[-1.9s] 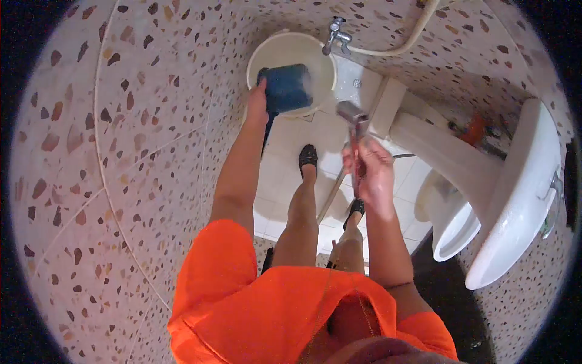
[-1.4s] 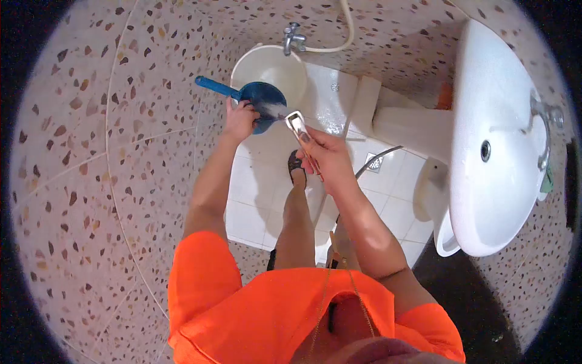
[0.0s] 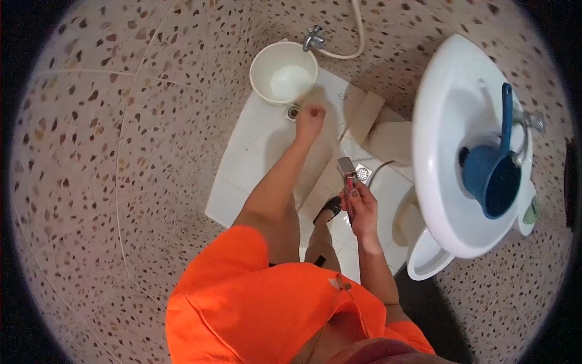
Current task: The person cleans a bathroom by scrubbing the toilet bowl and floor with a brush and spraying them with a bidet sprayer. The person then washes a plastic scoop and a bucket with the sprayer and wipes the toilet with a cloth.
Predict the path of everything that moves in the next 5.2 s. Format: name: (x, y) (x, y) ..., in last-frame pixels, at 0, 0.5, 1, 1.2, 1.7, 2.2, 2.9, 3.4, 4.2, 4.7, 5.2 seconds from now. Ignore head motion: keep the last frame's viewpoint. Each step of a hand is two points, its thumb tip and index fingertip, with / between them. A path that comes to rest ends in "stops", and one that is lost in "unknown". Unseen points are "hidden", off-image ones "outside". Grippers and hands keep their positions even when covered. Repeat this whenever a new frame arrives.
white plastic bucket: (284, 74) (283, 71) (289, 73) (280, 92) (287, 123) (279, 155) (219, 152) (211, 211) (217, 216) stops
chrome bidet sprayer: (349, 180) (291, 101) (276, 83) (324, 85) (304, 117) (384, 180) (392, 160) (365, 117) (312, 80) (366, 149) (331, 191)
left hand: (320, 109)/(320, 111) (294, 100)/(292, 92) (269, 74)/(264, 76) (251, 90)/(249, 91) (272, 154)/(273, 150) (241, 155)/(240, 160) (204, 193)/(211, 182) (185, 226)/(190, 228) (208, 235)/(208, 241) (209, 231)/(210, 234) (208, 231)/(209, 234)
right hand: (354, 189)/(349, 180) (292, 99)/(295, 99) (282, 88)/(284, 85) (326, 85)/(322, 88) (308, 123)/(302, 124) (387, 183)/(382, 183) (394, 163)/(388, 162) (370, 116)/(363, 117) (315, 82)/(310, 85) (372, 147)/(365, 149) (330, 191)/(327, 194)

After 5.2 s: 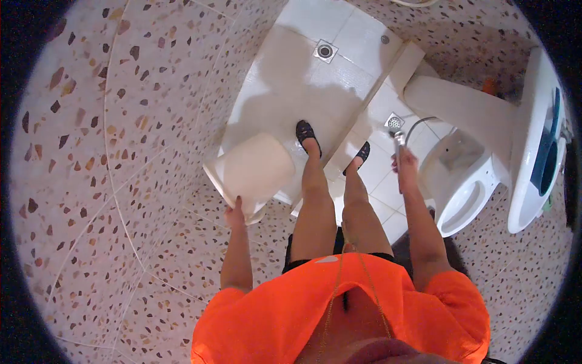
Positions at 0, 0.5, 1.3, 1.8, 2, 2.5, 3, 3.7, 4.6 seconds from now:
white plastic bucket: (250, 173) (242, 178) (219, 210) (233, 195) (242, 186) (223, 213) (205, 235) (200, 239) (193, 249)
chrome bidet sprayer: (400, 149) (356, 159) (399, 88) (419, 77) (413, 81) (381, 112) (318, 209) (310, 168) (266, 145)
left hand: (239, 197)/(238, 199) (232, 205)/(229, 209) (213, 240)/(215, 249) (220, 223)/(218, 230) (227, 218)/(227, 224) (213, 245)/(212, 253) (196, 266)/(199, 275) (188, 269)/(192, 272) (185, 284)/(189, 282)
right hand: (401, 150)/(395, 152) (362, 166)/(361, 156) (406, 92)/(400, 90) (427, 83)/(419, 78) (424, 83)/(415, 81) (393, 119)/(387, 124) (328, 211)/(315, 203) (318, 168)/(321, 175) (265, 136)/(270, 146)

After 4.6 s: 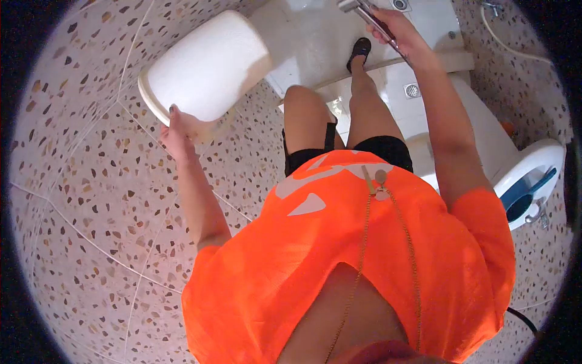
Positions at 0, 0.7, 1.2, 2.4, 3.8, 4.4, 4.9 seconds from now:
white plastic bucket: (206, 73) (202, 81) (219, 68) (269, 33) (460, 1) hidden hidden
chrome bidet sprayer: (367, 16) (329, 47) (330, 71) (343, 74) (383, 85) (374, 27) (399, 38)
left hand: (174, 109)/(176, 110) (176, 113)/(179, 118) (188, 94)/(190, 98) (236, 51)/(234, 47) outside unknown
right hand: (373, 10)/(369, 19) (334, 43)/(337, 54) (342, 73)/(336, 66) (345, 87)/(348, 79) (387, 94)/(385, 84) (376, 39)/(377, 28) (399, 51)/(399, 43)

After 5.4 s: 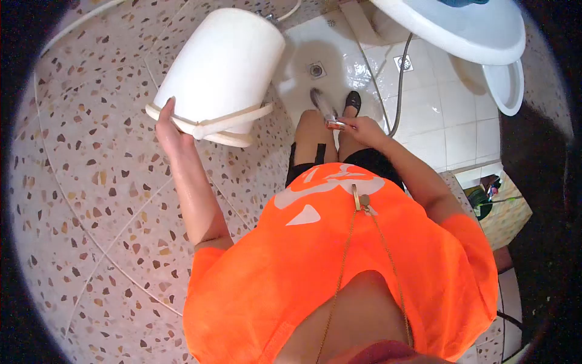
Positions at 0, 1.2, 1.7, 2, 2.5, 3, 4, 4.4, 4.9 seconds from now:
white plastic bucket: (220, 76) (227, 72) (220, 87) (206, 85) (212, 83) (215, 85) (220, 85) (229, 95) (239, 77)
chrome bidet sprayer: (337, 124) (383, 81) (392, 68) (357, 39) (364, 43) (394, 43) (406, 78) (415, 84) (406, 94)
left hand: (171, 99)/(173, 97) (184, 100)/(179, 97) (171, 121)/(170, 116) (150, 132)/(150, 125) (156, 123)/(158, 119) (165, 123)/(162, 118) (173, 119)/(170, 115) (182, 126)/(178, 120) (194, 103)/(187, 94)
right hand: (344, 127)/(340, 121) (389, 87)/(385, 82) (397, 72)/(392, 78) (365, 38)/(358, 43) (365, 47)/(361, 54) (398, 46)/(394, 45) (409, 74)/(404, 77) (418, 76)/(413, 80) (413, 95)/(407, 99)

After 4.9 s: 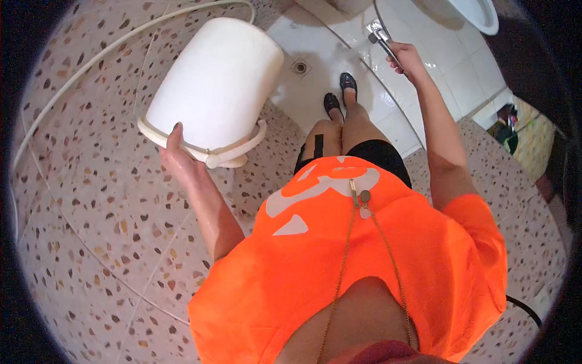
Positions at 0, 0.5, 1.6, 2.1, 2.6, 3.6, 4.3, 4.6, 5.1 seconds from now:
white plastic bucket: (214, 89) (229, 88) (227, 85) (209, 97) (258, 163) (303, 217) (298, 222) (299, 209) (310, 184)
chrome bidet sprayer: (384, 45) (394, 86) (405, 62) (406, 33) (413, 8) (405, 127) (394, 184) (401, 177) (401, 147)
left hand: (179, 126)/(173, 123) (196, 114)/(191, 107) (197, 109)/(194, 104) (185, 133)/(182, 128) (240, 226)/(233, 219) (293, 246)/(282, 241) (280, 244)/(271, 239) (284, 238)/(273, 233) (291, 227)/(277, 223)
right hand: (390, 43)/(387, 50) (393, 82)/(401, 95) (400, 53)/(401, 62) (401, 9)/(396, 20) outside/(415, 11) (410, 127)/(407, 119) (403, 178)/(399, 177) (404, 175)/(397, 175) (405, 146)/(396, 143)

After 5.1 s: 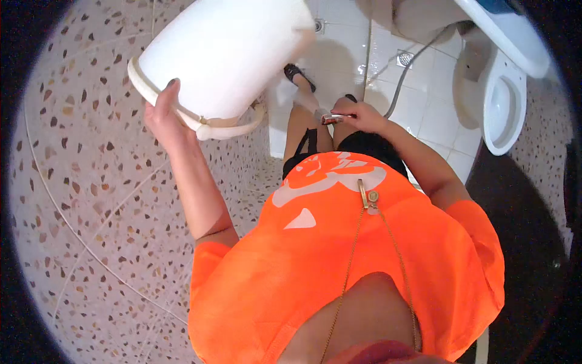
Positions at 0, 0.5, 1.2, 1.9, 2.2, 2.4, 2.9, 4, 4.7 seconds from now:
white plastic bucket: (225, 56) (189, 7) outside (227, 11) (243, 35) (235, 40) (217, 20) outside outside
chrome bidet sprayer: (334, 118) (346, 104) (308, 64) outside outside outside outside (380, 24) (325, 39)
left hand: (173, 80)/(166, 74) (130, 40)/(129, 37) (124, 4)/outside (201, 37)/(201, 34) (230, 61)/(229, 58) (225, 66)/(223, 63) (187, 47)/(184, 47) outside outside
right hand: (339, 119)/(331, 113) (350, 107)/(348, 102) (316, 70)/(317, 63) outside outside outside outside (383, 17)/(384, 28) (325, 33)/(327, 40)

